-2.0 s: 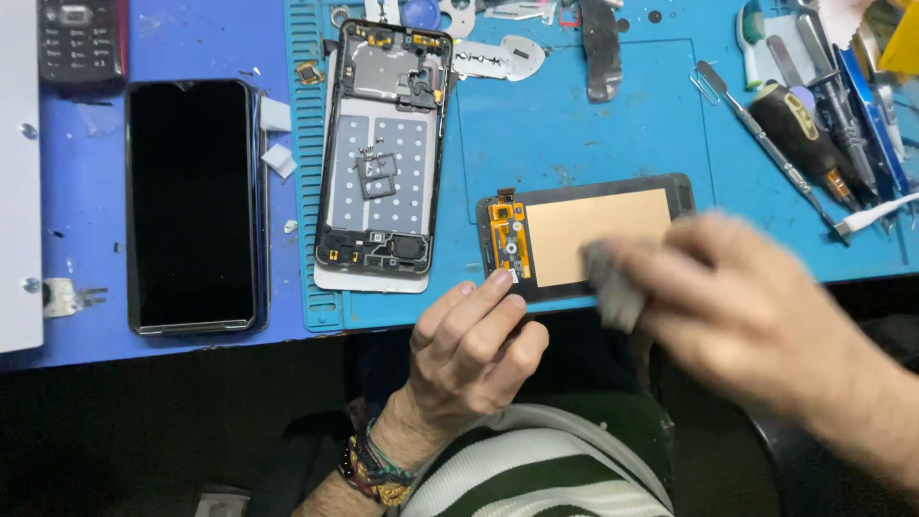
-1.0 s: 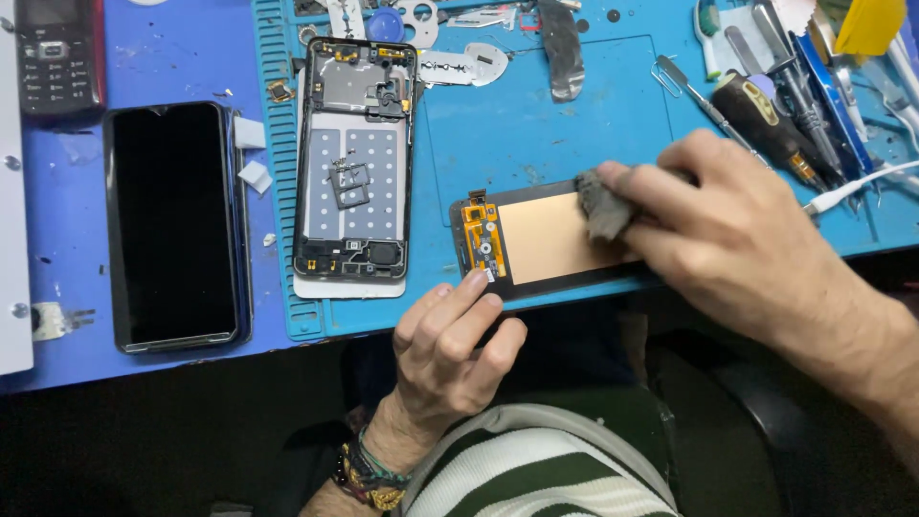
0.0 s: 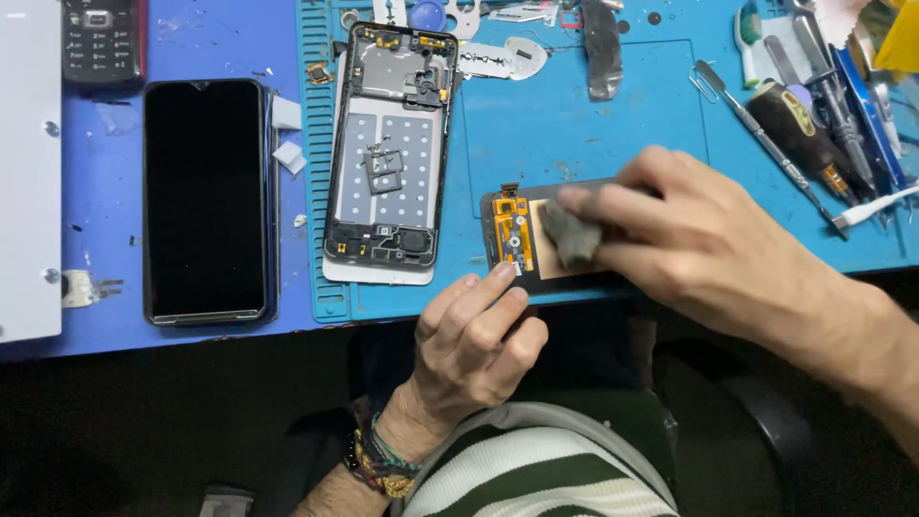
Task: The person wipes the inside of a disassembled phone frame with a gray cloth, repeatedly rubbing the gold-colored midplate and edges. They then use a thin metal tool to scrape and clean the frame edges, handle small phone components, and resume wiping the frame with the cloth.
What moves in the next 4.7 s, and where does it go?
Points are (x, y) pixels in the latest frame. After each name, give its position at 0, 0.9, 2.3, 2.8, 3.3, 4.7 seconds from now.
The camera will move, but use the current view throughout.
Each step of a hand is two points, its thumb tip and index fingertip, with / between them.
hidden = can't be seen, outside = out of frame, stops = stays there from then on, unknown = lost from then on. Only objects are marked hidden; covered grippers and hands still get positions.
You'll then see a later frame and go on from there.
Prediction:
gray cloth: (570, 234) (631, 226) (913, 140) (871, 143) (831, 147) (876, 150)
phone display panel with gold-colored back: (586, 234) (591, 231) (608, 240) stops
left hand: (532, 303)/(538, 322) (531, 297)/(541, 326) (613, 353)/(632, 351) (860, 306)/(836, 306) (779, 333)/(756, 358) (663, 246)/(645, 175)
right hand: (613, 248)/(596, 242) (672, 241)/(656, 230) (912, 151)/(895, 126) unknown

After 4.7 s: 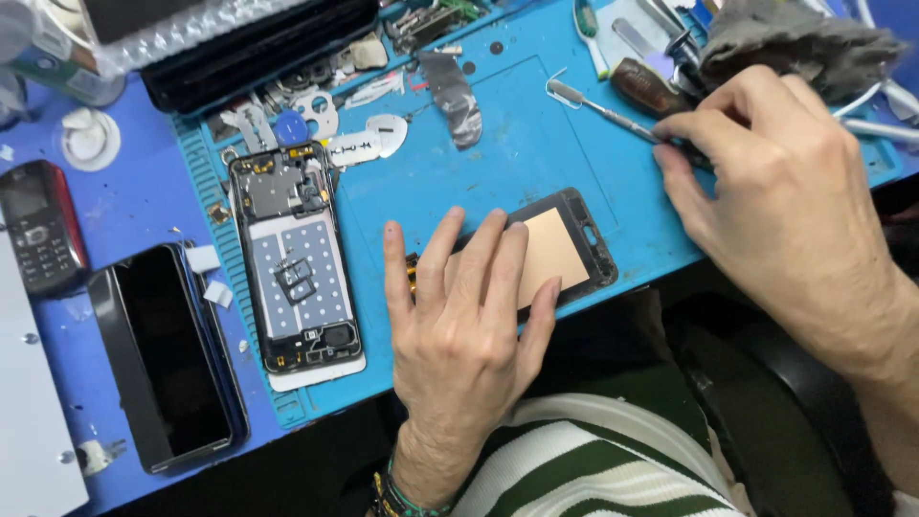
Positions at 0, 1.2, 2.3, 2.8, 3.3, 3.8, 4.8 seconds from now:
metal scalpel: hidden hidden (714, 261) (643, 301) (592, 327) (580, 312) (574, 311)
phone display panel with gold-colored back: (517, 258) (517, 258) (517, 258) (517, 258) (510, 301) (509, 296) (508, 305)
left hand: (554, 282)/(517, 223) (571, 280)/(574, 269) (558, 344)/(534, 293) (561, 326)/(531, 256) (535, 331)/(522, 238) (526, 343)/(517, 239) (529, 351)/(537, 267)
right hand: (679, 151)/(678, 130) (661, 51)/(696, 71) (732, 343)/(768, 308) (596, 401)/(578, 389) (564, 420)/(528, 419) (536, 394)/(511, 390) (550, 385)/(518, 384)

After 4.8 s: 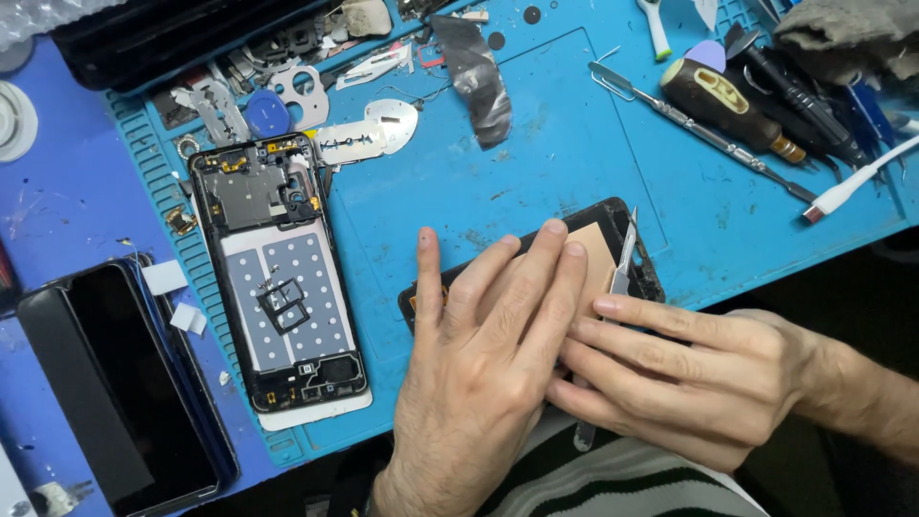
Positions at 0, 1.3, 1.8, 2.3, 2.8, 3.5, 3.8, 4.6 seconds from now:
metal scalpel: (615, 294) (677, 336) (655, 353) (657, 344) (672, 329) (634, 314) (654, 337) (663, 324)
left hand: (562, 341)/(574, 248) (561, 354)/(577, 256) (565, 329)/(576, 253) (565, 364)/(576, 257) (567, 365)/(576, 261) (562, 338)/(570, 251) (557, 325)/(569, 251) (568, 352)/(569, 252)
right hand: (587, 379)/(552, 380) (674, 440)/(629, 417) (649, 448)/(643, 438) (675, 440)/(665, 441) (724, 430)/(711, 434) (642, 410)/(618, 403) (660, 427)/(655, 437) (698, 421)/(670, 409)

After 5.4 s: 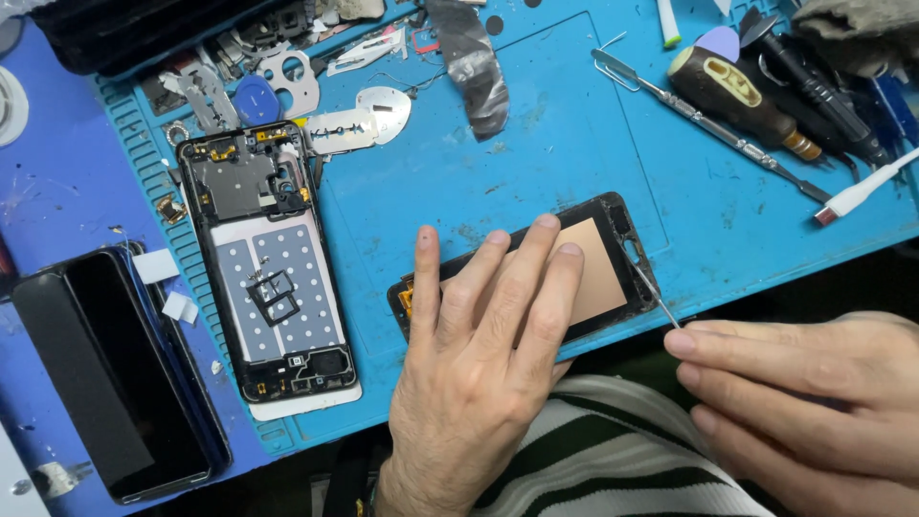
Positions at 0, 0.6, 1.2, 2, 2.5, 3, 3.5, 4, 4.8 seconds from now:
metal scalpel: (676, 327) (664, 324) (642, 318) (625, 304) (621, 303) (650, 316) (719, 331) (730, 184) hidden
left hand: (560, 330)/(570, 246) (565, 340)/(571, 247) (564, 341)/(571, 246) (558, 332)/(577, 246) (557, 324)/(573, 245) (575, 346)/(572, 245) (563, 359)/(568, 249) (558, 349)/(564, 260) (553, 322)/(558, 263)
right hand: (696, 446)/(707, 445) (689, 421)/(686, 426) (654, 403)/(641, 401) (630, 410)/(577, 397) (615, 383)/(574, 379) (652, 405)/(601, 383) (725, 432)/(642, 408) (742, 185)/(680, 167) (681, 225)/(650, 195)

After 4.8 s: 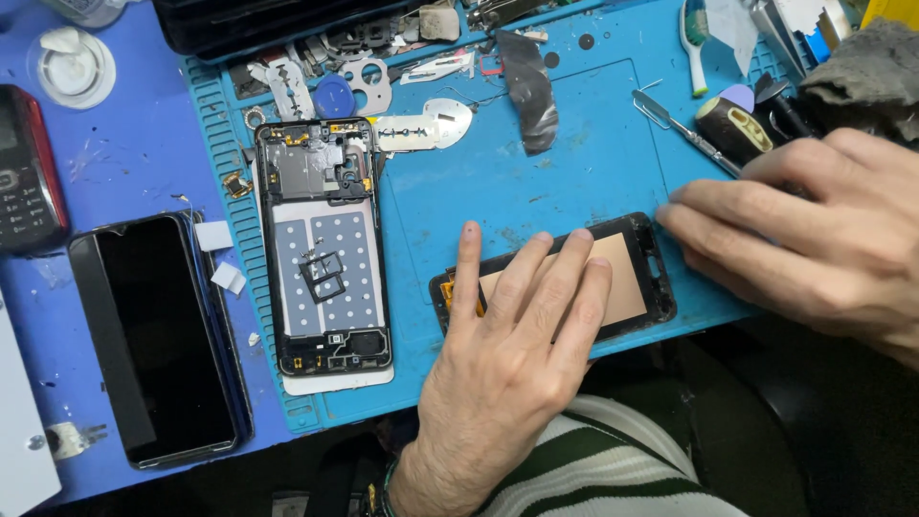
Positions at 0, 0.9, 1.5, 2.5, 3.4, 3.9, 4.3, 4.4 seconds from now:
double-ended metal spudger: (714, 154) (714, 154) (714, 154) outside (868, 302) (818, 305) (801, 308) (797, 315)
left hand: (584, 317)/(597, 260) (580, 322)/(599, 264) (581, 329)/(600, 258) (609, 344)/(638, 285) (636, 331)/(619, 260) (614, 301)/(626, 254) stops
right hand: (699, 241)/(674, 211) (825, 151)/(783, 121) (767, 218)/(763, 190) (900, 241)/(916, 186) (750, 277)/(792, 269) (720, 269)/(778, 264) (705, 279)/(750, 252) (689, 281)/(712, 257)

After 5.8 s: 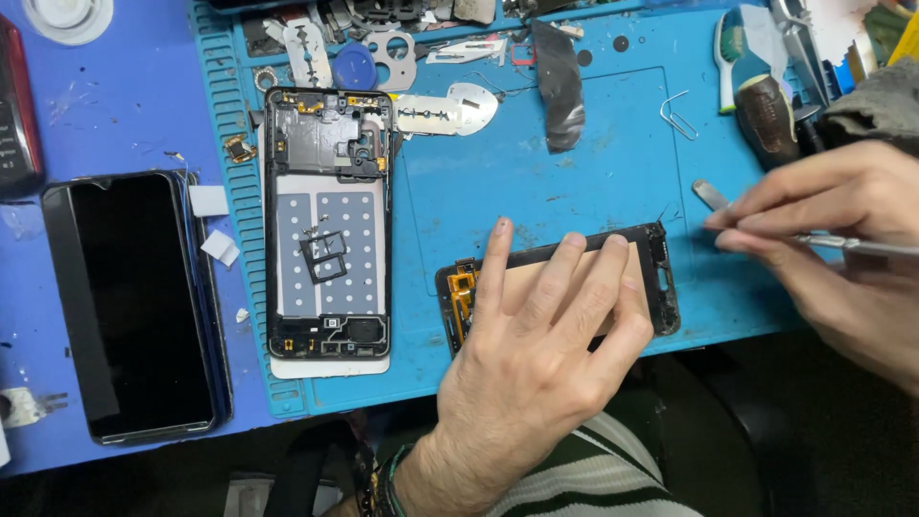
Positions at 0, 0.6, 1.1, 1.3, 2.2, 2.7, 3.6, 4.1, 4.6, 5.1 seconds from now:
double-ended metal spudger: (850, 244) (805, 270) (804, 343) (783, 363) (870, 174) (694, 282) stops
thin black adhesive scrap: hidden (657, 229) (652, 229) (653, 220) (608, 259) (626, 296) (587, 199) (429, 86) (410, 376) (547, 302)
left hand: (616, 315)/(626, 285) (614, 315)/(627, 287) (619, 322)/(622, 298) (619, 322)/(621, 306) (620, 311)/(630, 293) (633, 343)/(635, 340) (616, 351)/(630, 312) (605, 354)/(620, 316) (581, 354)/(597, 320) (511, 398)/(491, 400)
right hand: (732, 237)/(719, 241) (703, 272)/(710, 252) (711, 289)/(699, 263) (690, 257)/(692, 262) (759, 209)/(762, 222) (755, 300)/(785, 256) (606, 195)/(600, 187) (429, 66)/(424, 53) (520, 418)/(513, 416) (701, 337)/(688, 330)

